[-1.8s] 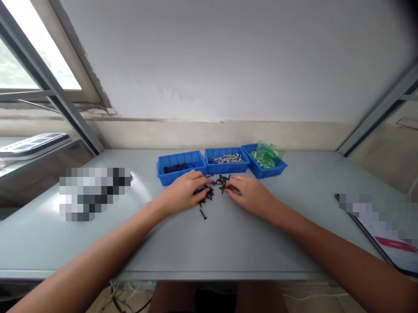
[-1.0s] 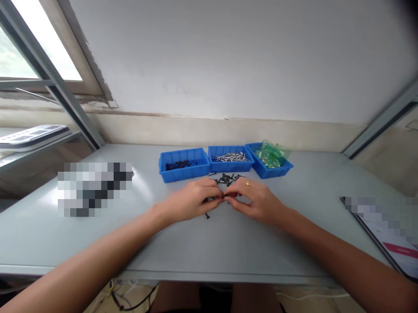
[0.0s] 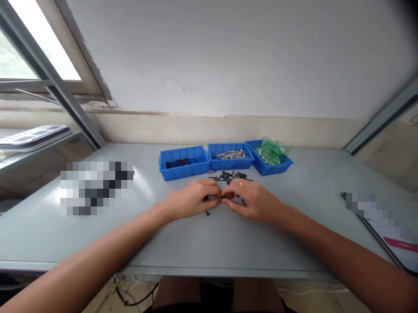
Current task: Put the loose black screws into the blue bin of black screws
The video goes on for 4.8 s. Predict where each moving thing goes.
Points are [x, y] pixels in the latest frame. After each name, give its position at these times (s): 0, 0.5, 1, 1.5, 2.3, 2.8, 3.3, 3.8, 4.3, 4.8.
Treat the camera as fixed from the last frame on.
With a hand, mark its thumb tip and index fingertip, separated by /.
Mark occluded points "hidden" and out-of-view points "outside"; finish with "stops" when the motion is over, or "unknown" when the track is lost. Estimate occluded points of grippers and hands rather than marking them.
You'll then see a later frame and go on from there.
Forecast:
black screw: hidden hidden [238, 207] [238, 207] [238, 207] [238, 207] [229, 206] [224, 205] [221, 195] [223, 196]
left hand: [221, 202]/[219, 206] [219, 195]/[221, 196] [219, 196]/[220, 199] [222, 196]/[222, 201] [218, 195]/[221, 196] [202, 172]/[203, 172] [211, 181]/[215, 176] [215, 192]/[217, 190] [218, 198]/[220, 198] [220, 197]/[221, 197]
right hand: [228, 203]/[224, 201] [231, 199]/[229, 200] [229, 196]/[225, 195] [229, 196]/[226, 193] [228, 196]/[227, 197] [233, 190]/[227, 184] [235, 201]/[233, 205] [228, 204]/[227, 208] [227, 198]/[226, 199] [226, 199]/[225, 202]

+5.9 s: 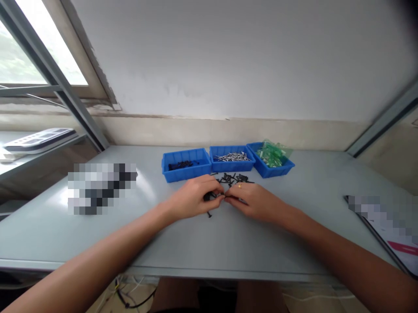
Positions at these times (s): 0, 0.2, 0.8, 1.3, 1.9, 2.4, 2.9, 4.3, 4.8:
right hand: [228, 200]/[228, 205] [230, 195]/[227, 195] [228, 196]/[227, 198] [231, 194]/[227, 194] [227, 199]/[230, 205] [231, 199]/[226, 200] [229, 198]/[230, 202] [229, 195]/[224, 189] [229, 196]/[227, 196]

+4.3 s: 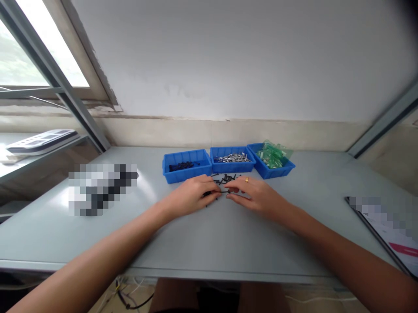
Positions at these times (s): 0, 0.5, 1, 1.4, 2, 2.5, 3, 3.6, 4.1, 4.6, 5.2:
left hand: [219, 194]/[221, 196] [220, 195]/[222, 197] [219, 201]/[221, 203] [220, 198]/[222, 199] [218, 203]/[220, 205] [219, 196]/[220, 200] [221, 199]/[223, 202] [220, 195]/[222, 197] [220, 200]/[221, 204] [220, 195]/[221, 197] [219, 199]/[219, 202]
right hand: [230, 196]/[224, 189] [230, 196]/[227, 196] [231, 199]/[227, 199] [230, 197]/[226, 195] [230, 201]/[227, 200] [230, 197]/[226, 195] [230, 199]/[227, 198] [229, 202]/[233, 206] [232, 197]/[224, 194] stops

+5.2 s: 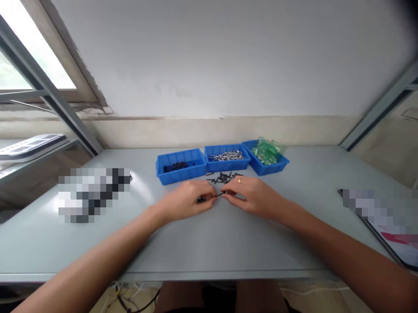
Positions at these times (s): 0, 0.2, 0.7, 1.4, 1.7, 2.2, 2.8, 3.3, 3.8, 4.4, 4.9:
left hand: [214, 201]/[215, 204] [215, 202]/[216, 205] [215, 198]/[216, 201] [214, 198]/[215, 200] [215, 202]/[216, 205] [214, 197]/[216, 198] [217, 204]/[214, 209] [214, 197]/[216, 198] [199, 176]/[202, 168] [204, 192]/[211, 188] [204, 190]/[211, 189]

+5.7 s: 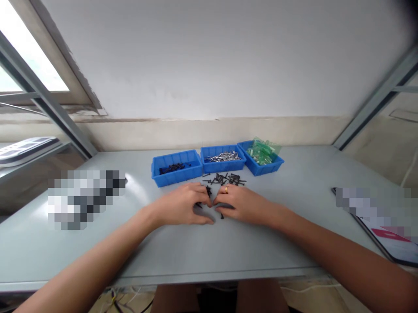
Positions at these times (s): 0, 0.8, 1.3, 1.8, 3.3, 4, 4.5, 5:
black screw: [221, 215] [213, 216] [219, 224] [215, 219] [216, 191] [215, 196] stops
left hand: [211, 222]/[212, 210] [212, 217]/[213, 211] [210, 211]/[212, 210] [211, 219]/[213, 212] [212, 194]/[215, 193] [212, 196]/[214, 196] [215, 206]/[212, 209] [213, 201]/[214, 201]
right hand: [217, 211]/[215, 210] [223, 208]/[222, 212] [223, 217]/[216, 220] [226, 215]/[222, 216] [221, 193]/[220, 195] [220, 199]/[220, 201] [221, 205]/[219, 205] [221, 203]/[220, 205]

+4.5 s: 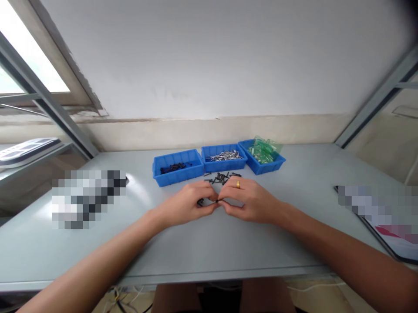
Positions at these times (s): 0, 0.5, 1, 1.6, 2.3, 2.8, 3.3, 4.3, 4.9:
black screw: [217, 201] [218, 198] [214, 189] hidden hidden hidden hidden hidden hidden
black screw: hidden hidden hidden hidden [222, 185] [218, 190] [218, 195] [217, 196] [218, 200]
left hand: [217, 206]/[215, 208] [215, 201]/[216, 200] [210, 194]/[210, 195] [203, 183]/[206, 176] [212, 194]/[216, 184] [215, 197]/[216, 200] [212, 199]/[215, 200] [213, 200]/[214, 203] [215, 202]/[216, 204]
right hand: [224, 204]/[221, 205] [223, 202]/[222, 204] [224, 195]/[219, 191] [230, 191]/[224, 195] [225, 185]/[221, 186] [224, 191]/[221, 191] [227, 198]/[224, 200] [224, 197]/[222, 199] [222, 205]/[225, 208]

